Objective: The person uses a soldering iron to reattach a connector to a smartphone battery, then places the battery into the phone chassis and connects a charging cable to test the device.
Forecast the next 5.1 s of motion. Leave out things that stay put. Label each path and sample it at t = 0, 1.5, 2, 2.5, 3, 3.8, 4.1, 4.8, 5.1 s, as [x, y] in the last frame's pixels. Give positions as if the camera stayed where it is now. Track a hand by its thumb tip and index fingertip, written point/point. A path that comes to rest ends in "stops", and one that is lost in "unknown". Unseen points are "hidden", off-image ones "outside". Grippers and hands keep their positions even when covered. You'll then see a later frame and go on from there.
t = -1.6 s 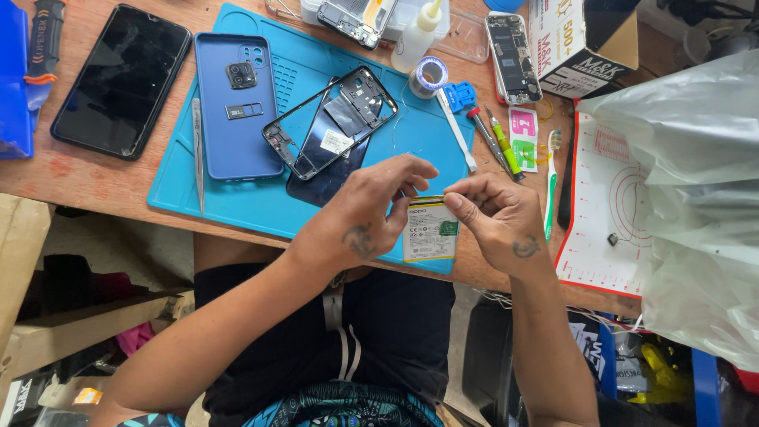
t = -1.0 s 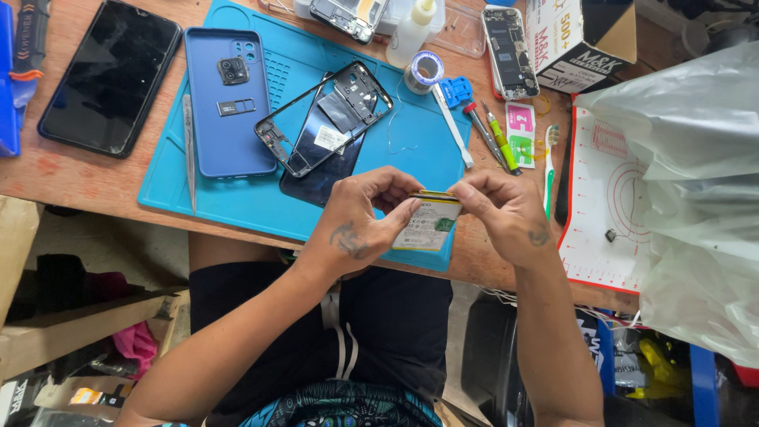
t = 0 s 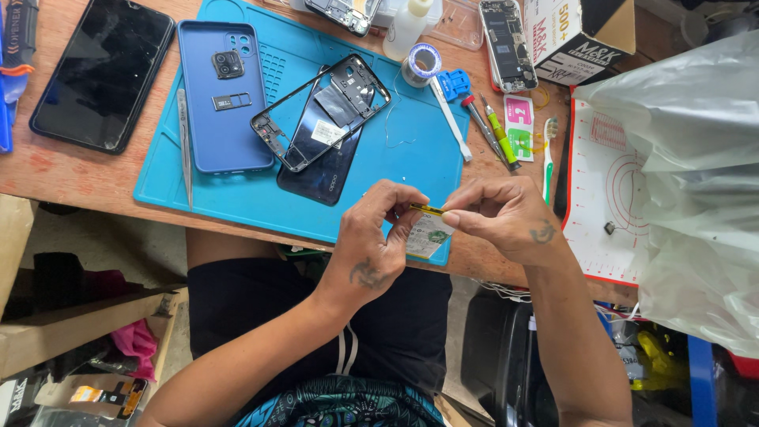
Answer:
white and yellow OPPO battery: [427, 232] [452, 181] [455, 179] [454, 180] [434, 220] [457, 194] [420, 196] [405, 194] [403, 197]
opened OPPO smartphone chassis: [345, 12] [345, 12] outside outside [358, 163] [397, 165] [399, 158] [402, 168] [402, 173]
left hand: [417, 215]/[421, 200] [369, 36]/[352, 11] outside outside [328, 193]/[333, 162] [367, 189]/[373, 165] [367, 190]/[373, 165] [371, 193]/[377, 161] [383, 198]/[380, 163]
right hand: [451, 219]/[448, 210] [443, 208]/[443, 195] [450, 205]/[449, 194] [455, 208]/[449, 191] [441, 250]/[447, 226] [470, 223]/[482, 215] [438, 219]/[446, 208] [431, 212]/[432, 197] [425, 222]/[422, 199]

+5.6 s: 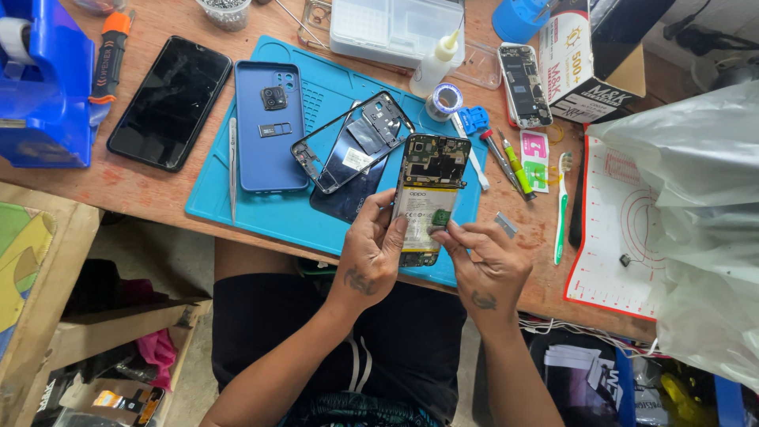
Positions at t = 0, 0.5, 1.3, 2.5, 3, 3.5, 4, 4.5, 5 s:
white and yellow OPPO battery: [425, 218] [430, 229] [433, 229] [431, 229] [432, 230] [429, 230] [430, 231] [430, 233] [422, 222]
opened OPPO smartphone chassis: [428, 200] [435, 209] [440, 210] [437, 210] [437, 211] [435, 211] [434, 212] [436, 214] [425, 206]
left hand: [406, 218]/[406, 193] [414, 224]/[415, 200] [415, 229]/[415, 204] [415, 229]/[415, 203] [416, 228]/[417, 203] [415, 228]/[417, 201] [420, 233]/[416, 202] [423, 235]/[420, 205] [405, 217]/[409, 199]
right hand: [443, 235]/[449, 223] [484, 204]/[471, 191] [469, 205]/[470, 197] [470, 206]/[472, 197] [469, 205]/[471, 195] [464, 201]/[463, 193] [486, 203]/[471, 195] [463, 201]/[461, 199] [454, 225]/[449, 216]

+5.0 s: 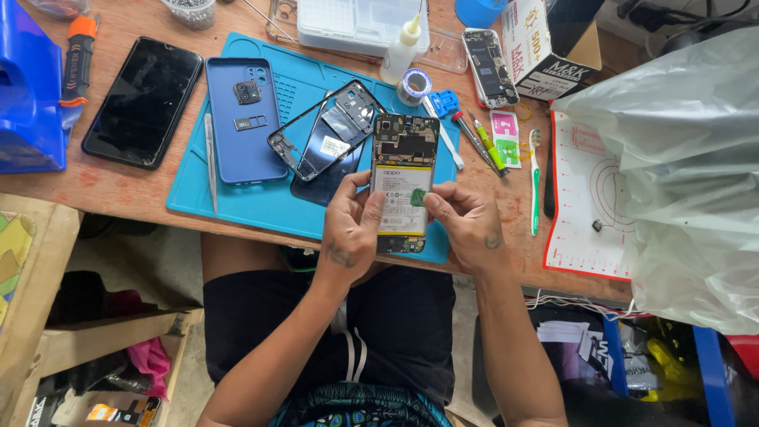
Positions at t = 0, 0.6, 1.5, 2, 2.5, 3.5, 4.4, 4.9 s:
white and yellow OPPO battery: [401, 200] [422, 215] [431, 198] [424, 194] [409, 187] [404, 185] [415, 181] [416, 181]
opened OPPO smartphone chassis: [402, 184] [423, 198] [427, 193] [420, 188] [404, 180] [399, 175] [407, 174] [407, 175]
white charging cable: hidden hidden [557, 313] [460, 328] [531, 277] [470, 229] [458, 243] [457, 242]
left hand: [383, 195]/[385, 178] [419, 223]/[429, 210] [429, 206]/[441, 194] [429, 208]/[437, 185] [414, 203]/[419, 172] [412, 198]/[413, 175] [426, 197]/[424, 172] [426, 200]/[425, 172]
right hand: [433, 200]/[428, 193] [448, 217]/[441, 208] [512, 321]/[512, 309] [467, 346]/[462, 328] [547, 307]/[543, 287] [472, 229]/[477, 224] [458, 247]/[463, 239] [457, 247]/[461, 237]

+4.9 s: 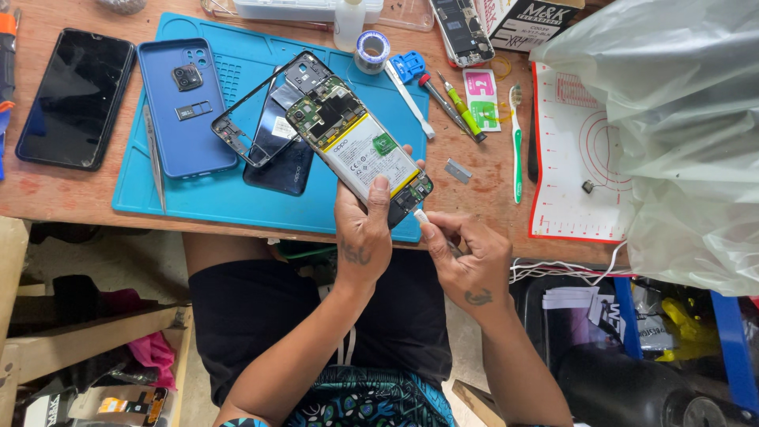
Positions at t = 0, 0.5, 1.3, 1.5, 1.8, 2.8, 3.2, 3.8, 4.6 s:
white and yellow OPPO battery: [370, 158] [371, 163] [385, 173] hidden hidden hidden hidden hidden hidden
opened OPPO smartphone chassis: [359, 152] [359, 154] [370, 169] [369, 159] [375, 155] [367, 159] [366, 157] [370, 159] [367, 171]
white charging cable: [425, 221] [424, 223] [431, 245] [439, 240] [452, 232] hidden hidden hidden [448, 229]
left hand: [381, 177]/[382, 147] [382, 181]/[392, 156] [391, 214]/[380, 159] [387, 224]/[366, 163] [369, 244]/[369, 187] [276, 190]/[285, 171] [275, 189]/[287, 178] [278, 187]/[291, 179] [266, 141]/[256, 191]
right hand: [425, 226]/[429, 215] [422, 226]/[430, 216] [404, 228]/[418, 172] [419, 212]/[425, 163] [422, 192]/[412, 147] [377, 207]/[411, 145] [380, 205]/[409, 144] [383, 213]/[416, 136] [468, 93]/[463, 126]

